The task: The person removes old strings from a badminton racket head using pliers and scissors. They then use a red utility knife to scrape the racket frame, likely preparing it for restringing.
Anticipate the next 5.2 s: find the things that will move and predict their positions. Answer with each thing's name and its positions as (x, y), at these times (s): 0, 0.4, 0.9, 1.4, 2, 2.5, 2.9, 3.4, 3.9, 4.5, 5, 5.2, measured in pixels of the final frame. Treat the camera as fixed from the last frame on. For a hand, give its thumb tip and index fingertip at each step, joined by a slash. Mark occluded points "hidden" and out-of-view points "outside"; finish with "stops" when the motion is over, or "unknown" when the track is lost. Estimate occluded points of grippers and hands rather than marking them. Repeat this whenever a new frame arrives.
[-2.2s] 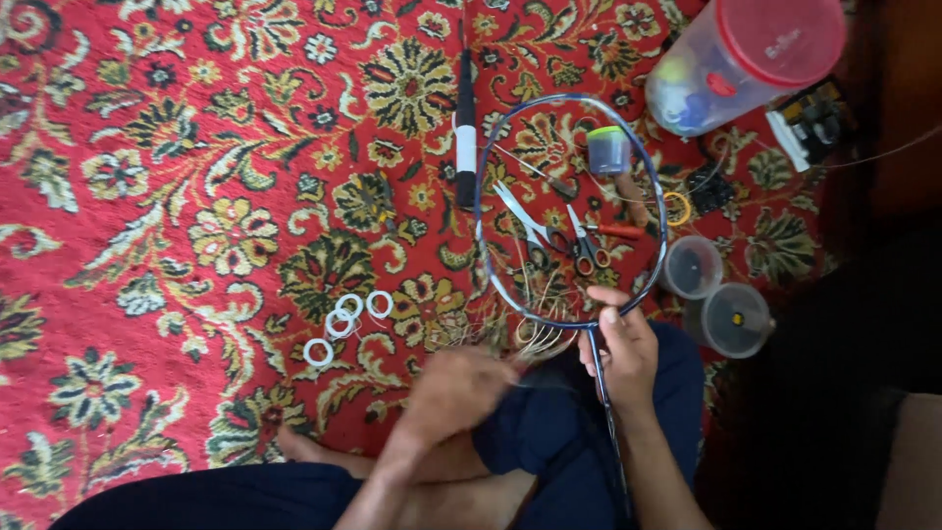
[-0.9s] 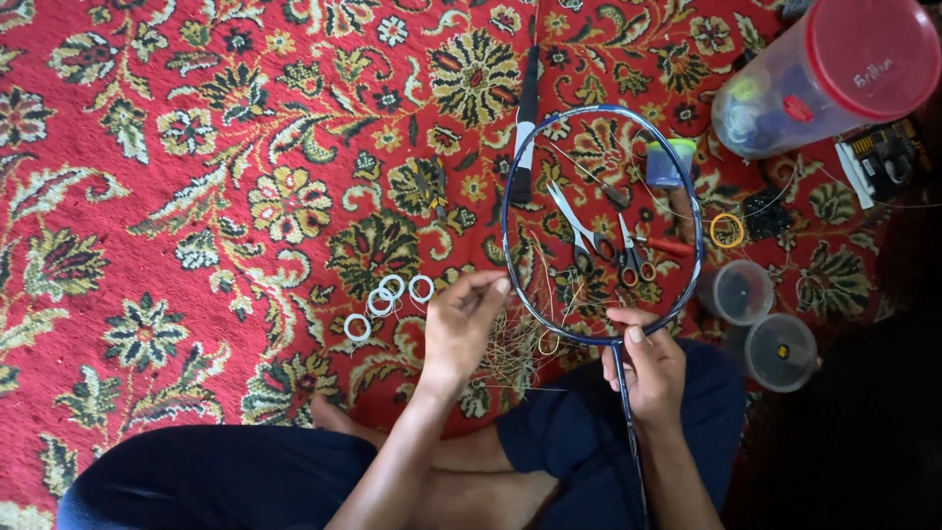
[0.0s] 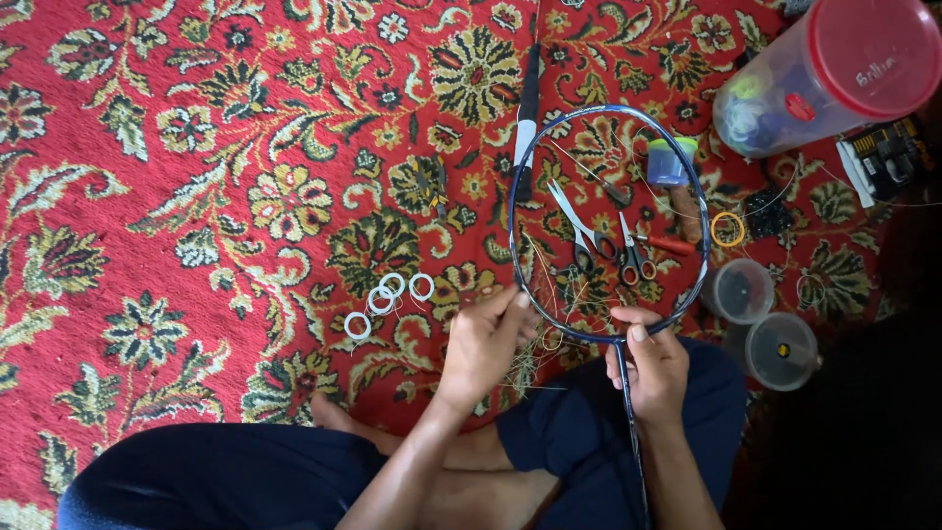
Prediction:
blue badminton racket with red grip: (618, 342) (680, 330) (551, 328) (492, 114) (527, 128) (501, 111) (506, 106) (553, 129) (539, 114) (535, 109) (534, 107) (540, 102)
yellow and black pliers: (433, 188) (433, 188) (433, 188) hidden hidden hidden (497, 233) (563, 209) (558, 210) (585, 183) (557, 201) (555, 201)
left hand: (523, 301)/(526, 290) (525, 343)/(519, 335) (335, 187)/(353, 186) (184, 258)/(265, 296) (304, 254)/(370, 276) (304, 229)/(312, 173) (321, 242)/(341, 194) (380, 300)/(422, 284) (390, 290)/(427, 281) (402, 282)/(434, 258) (402, 283)/(442, 261) (406, 287)/(444, 265)
right hand: (638, 329)/(619, 312) (706, 316)/(680, 297) (538, 332)/(522, 312) (658, 241)/(663, 245) (598, 239)/(612, 228) (469, 191)/(421, 170) (504, 248)/(512, 232) (586, 245)/(583, 195) (592, 229)/(589, 209) (610, 221)/(596, 166) (603, 229)/(586, 180) (594, 216)/(592, 186)

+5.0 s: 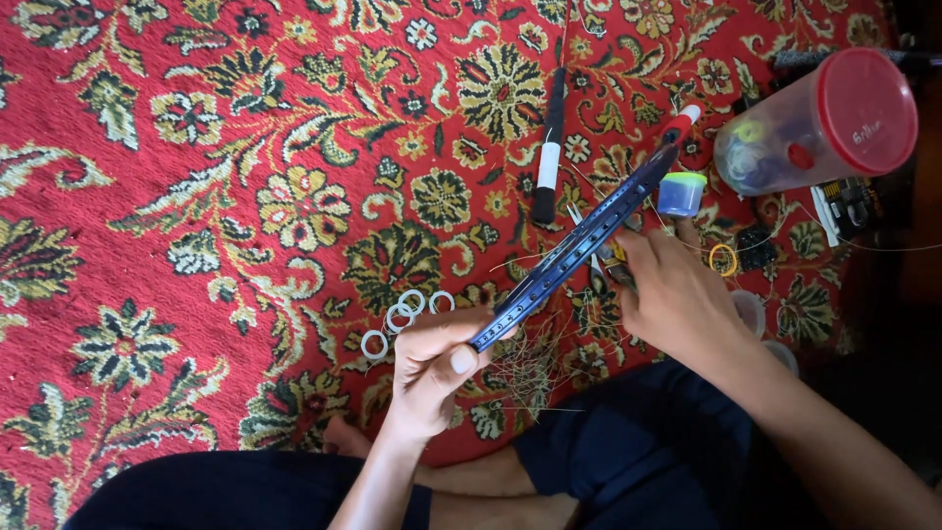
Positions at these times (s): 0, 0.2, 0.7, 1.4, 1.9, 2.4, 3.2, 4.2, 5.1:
blue badminton racket with red grip: (636, 183) (644, 180) (640, 172) (646, 176) (628, 173) (598, 185) (347, 102) (291, 104) (291, 104)
yellow and black pliers: (615, 265) (614, 265) (607, 249) (605, 248) (697, 338) (655, 323) (652, 322) (629, 327) (629, 327)
tangle of cut racket strings: (525, 368) (525, 368) (525, 368) (525, 368) (525, 368) (525, 368) (525, 368) (525, 368) (491, 365)
left hand: (473, 356)/(507, 328) (478, 362)/(510, 332) (487, 364)/(515, 336) (504, 371)/(534, 344) (446, 328)/(482, 309) (378, 308)/(403, 266) (225, 290)/(264, 297) (402, 313)/(410, 285) (480, 407)/(484, 308)
right hand: (636, 285)/(625, 236) (627, 272)/(632, 243) (622, 272)/(619, 227) (615, 274)/(622, 235) (682, 368)/(647, 341) (656, 344)/(663, 316) (654, 336)/(664, 311) (511, 277)/(505, 233) (526, 335)/(540, 338)

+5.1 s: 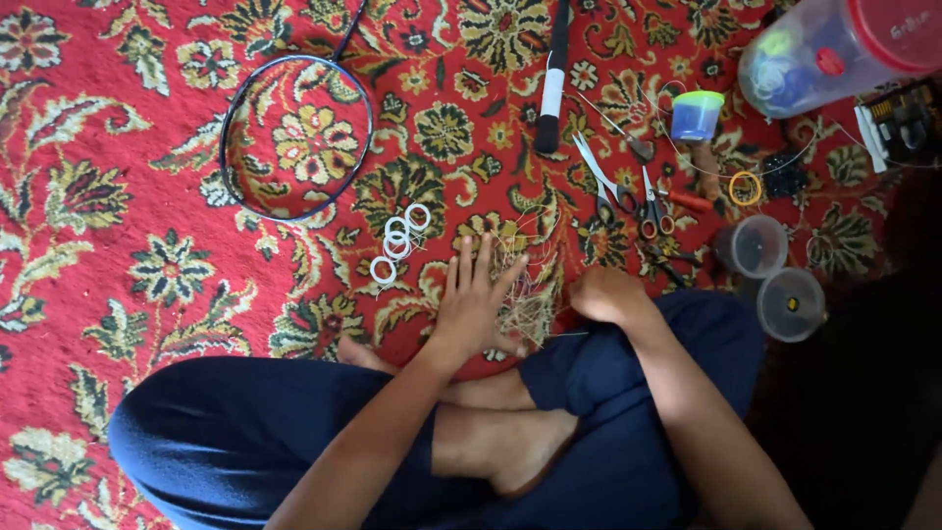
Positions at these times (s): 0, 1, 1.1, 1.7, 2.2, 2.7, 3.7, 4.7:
tangle of cut racket strings: (527, 302) (520, 266) (519, 269) (893, 202) (823, 228) (799, 238) stops
left hand: (518, 348)/(521, 250) (516, 278)/(503, 254) (512, 272)/(475, 234) (501, 255)/(493, 243) (532, 308)/(540, 286) (549, 264)/(553, 262) (349, 272)/(339, 284) (429, 369)/(409, 353)
right hand: (569, 288)/(585, 294) (510, 310)/(510, 244) (513, 303)/(516, 263) (884, 203)/(871, 207) (810, 244)/(870, 253) (634, 254)/(626, 230) (669, 228)/(663, 216) (439, 381)/(439, 355)

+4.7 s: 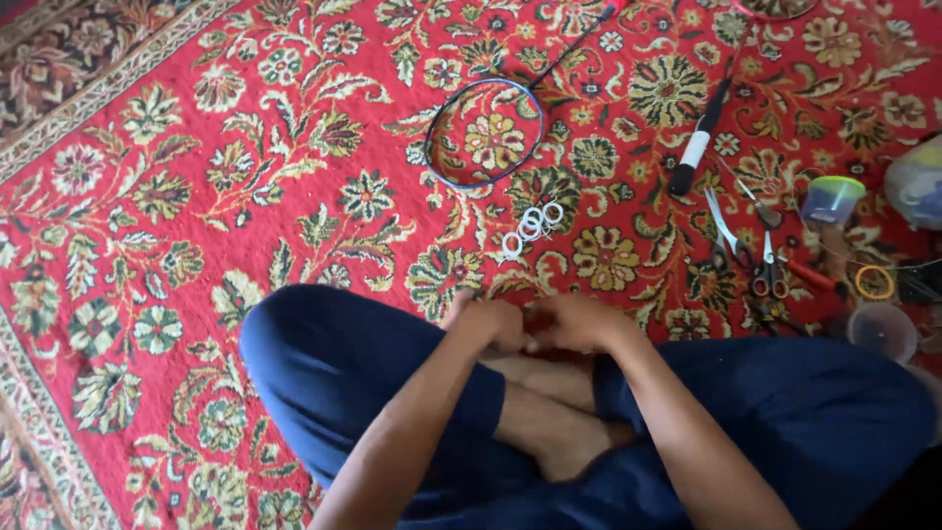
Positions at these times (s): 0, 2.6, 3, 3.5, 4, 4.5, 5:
blue badminton racket with red grip: (528, 87) (392, 529) (362, 497) (428, 430) (452, 444) (469, 442) (480, 449)
red-handled awl-like tool: (808, 274) (808, 274) (759, 308) (639, 393) (577, 495) (569, 512) (560, 514)
left hand: (525, 341)/(509, 331) outside outside/(418, 489) outside/(430, 477) outside/(432, 484) outside/(450, 483) outside/(464, 508)
right hand: (533, 342)/(536, 329) (685, 310)/(681, 296) (757, 244)/(777, 241) (642, 434)/(612, 389) outside/(534, 519) outside outside

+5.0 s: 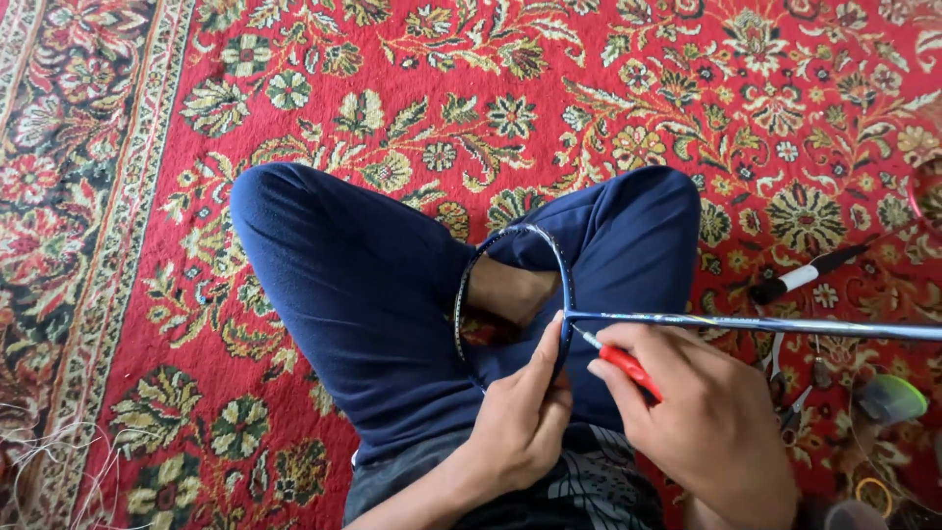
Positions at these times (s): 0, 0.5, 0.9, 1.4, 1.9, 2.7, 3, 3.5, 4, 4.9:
blue badminton racket with red grip: (570, 315) (581, 319) (581, 323) (574, 323) (575, 327) (578, 329) (585, 336) (583, 335) (579, 328) (568, 318)
red-handled awl-like tool: (624, 362) (618, 356) (608, 352) (659, 392) (652, 382) (646, 388) (611, 375) (605, 375) (612, 384) (630, 386)
left hand: (563, 397)/(561, 315) (572, 373)/(572, 316) (573, 378)/(571, 320) (565, 378)/(567, 326) (566, 380)/(569, 330) (569, 381)/(574, 329) (570, 384)/(577, 336) (566, 383)/(575, 335) (566, 379)/(573, 333) (559, 369)/(563, 331)
right hand: (609, 370)/(612, 337) (610, 355)/(621, 350) (609, 355)/(631, 375) (631, 395)/(638, 356) (620, 388)/(630, 360) (620, 390)/(628, 355) (615, 383)/(602, 355) (608, 389)/(599, 356) (610, 385)/(601, 353) (608, 389)/(608, 361)

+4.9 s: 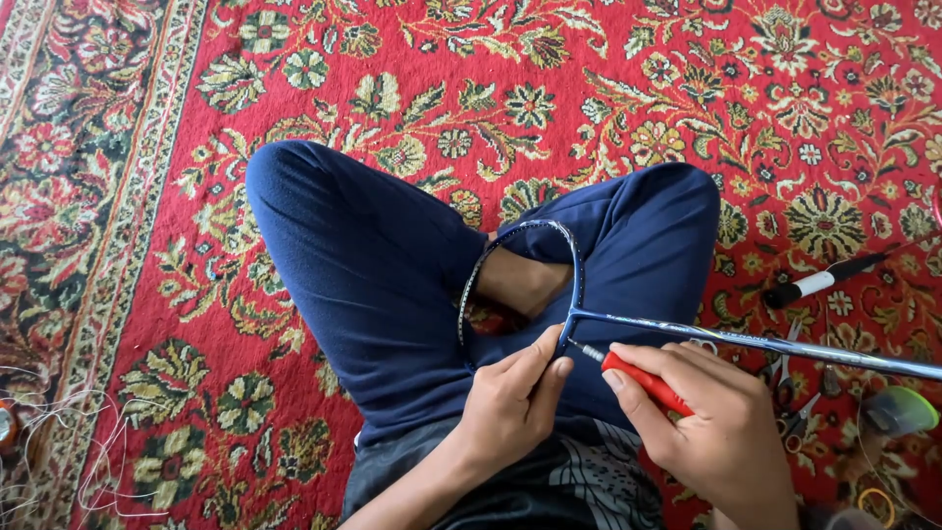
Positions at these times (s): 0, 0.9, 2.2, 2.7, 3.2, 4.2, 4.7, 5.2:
blue badminton racket with red grip: (575, 312) (588, 330) (590, 310) (589, 313) (592, 316) (578, 277) (572, 293) (576, 291)
red-handled awl-like tool: (642, 380) (628, 388) (653, 387) (610, 372) (610, 372) (640, 367) (605, 375) (614, 374)
left hand: (564, 363)/(570, 324) (574, 376)/(581, 347) (582, 364)/(585, 340) (577, 368)/(582, 337) (579, 368)/(587, 342) (570, 341)/(575, 320) (575, 363)/(581, 343) (580, 360)/(593, 345)
right hand: (614, 384)/(615, 356) (609, 385)/(615, 373) (622, 392)/(632, 366) (604, 384)/(598, 353) (611, 381)/(597, 358) (607, 367)/(613, 339) (599, 367)/(596, 355) (599, 371)/(608, 362)

